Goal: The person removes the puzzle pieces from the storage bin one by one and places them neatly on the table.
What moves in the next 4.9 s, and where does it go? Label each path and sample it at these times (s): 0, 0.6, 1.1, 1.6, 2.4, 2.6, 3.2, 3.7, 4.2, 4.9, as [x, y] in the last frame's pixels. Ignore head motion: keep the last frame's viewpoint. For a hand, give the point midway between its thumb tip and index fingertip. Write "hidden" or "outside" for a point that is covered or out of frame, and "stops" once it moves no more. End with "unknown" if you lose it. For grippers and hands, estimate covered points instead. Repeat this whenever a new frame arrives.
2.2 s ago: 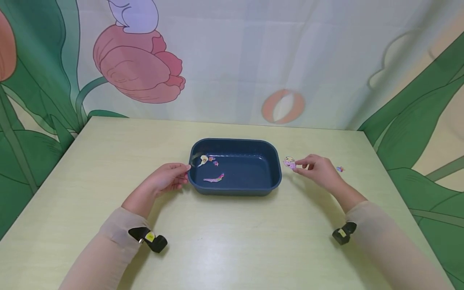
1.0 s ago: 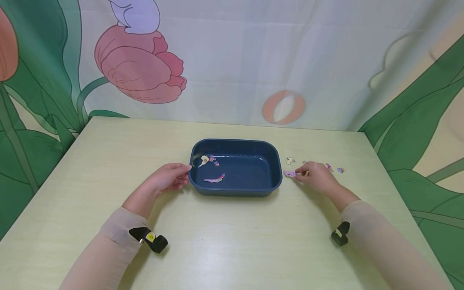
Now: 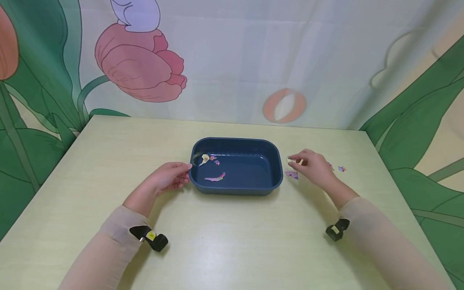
small purple puzzle piece: [218, 162] [218, 162] [218, 162] [218, 162] [218, 162] [217, 163] hidden hidden [224, 168] [245, 167]
right hand: [285, 161] [267, 158] [247, 157] [228, 156] [218, 164] [218, 165] [220, 168] [220, 168] [226, 166] [245, 166]

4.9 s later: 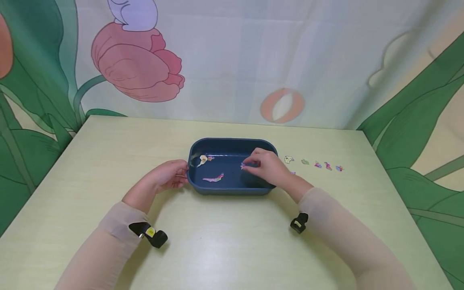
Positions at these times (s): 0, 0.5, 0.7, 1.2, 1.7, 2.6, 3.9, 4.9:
small purple puzzle piece: [243, 167] [257, 167] [261, 168] [279, 166] [296, 168] [307, 175] stops
right hand: [243, 166] [255, 167] [260, 168] [276, 166] [291, 168] [301, 174] [242, 155] [211, 158]

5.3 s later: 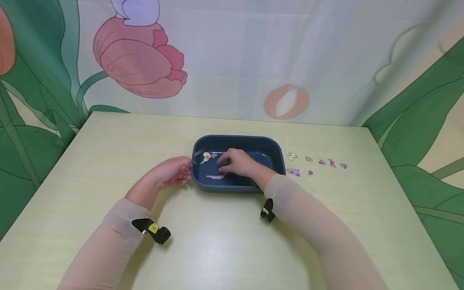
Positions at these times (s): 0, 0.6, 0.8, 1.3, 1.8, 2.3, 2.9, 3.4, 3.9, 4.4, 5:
long curved pink puzzle piece: [216, 177] [217, 174] [218, 170] [219, 160] [220, 160] [217, 184] [220, 172] [222, 170] [225, 170] [221, 166] [232, 161]
right hand: [220, 166] [227, 172] [226, 172] [225, 168] [227, 164] [218, 176] [224, 171] [224, 162] [233, 169] [231, 166] [243, 163]

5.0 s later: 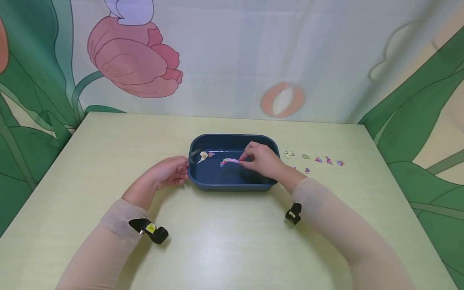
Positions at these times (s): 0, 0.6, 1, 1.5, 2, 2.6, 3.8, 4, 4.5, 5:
long curved pink puzzle piece: [229, 160] [247, 162] [261, 162] [276, 165] [293, 166] [310, 169] [320, 170] stops
right hand: [240, 162] [257, 164] [270, 165] [283, 168] [298, 170] [314, 172] [322, 174] [313, 164] [282, 154] [246, 151]

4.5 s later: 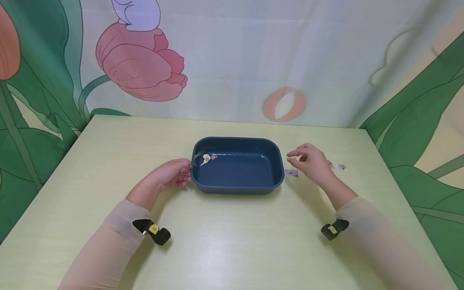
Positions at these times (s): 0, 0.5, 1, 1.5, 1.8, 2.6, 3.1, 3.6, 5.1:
yellow pointed puzzle piece: [207, 158] [207, 158] [207, 158] [207, 158] [207, 158] [206, 170] [207, 170] [210, 173] [241, 167]
right hand: [284, 157] [249, 154] [226, 151] [210, 155] [209, 159] [208, 169] [209, 170] [212, 168] [241, 167]

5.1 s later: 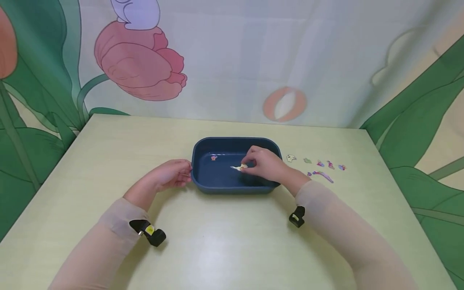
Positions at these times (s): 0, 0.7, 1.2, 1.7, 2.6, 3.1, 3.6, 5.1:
yellow pointed puzzle piece: [241, 168] [254, 163] [266, 165] [279, 166] [310, 173] [328, 176] [336, 177] [337, 179]
right hand: [241, 167] [253, 164] [264, 165] [277, 165] [305, 172] [321, 174] [330, 175] [252, 152]

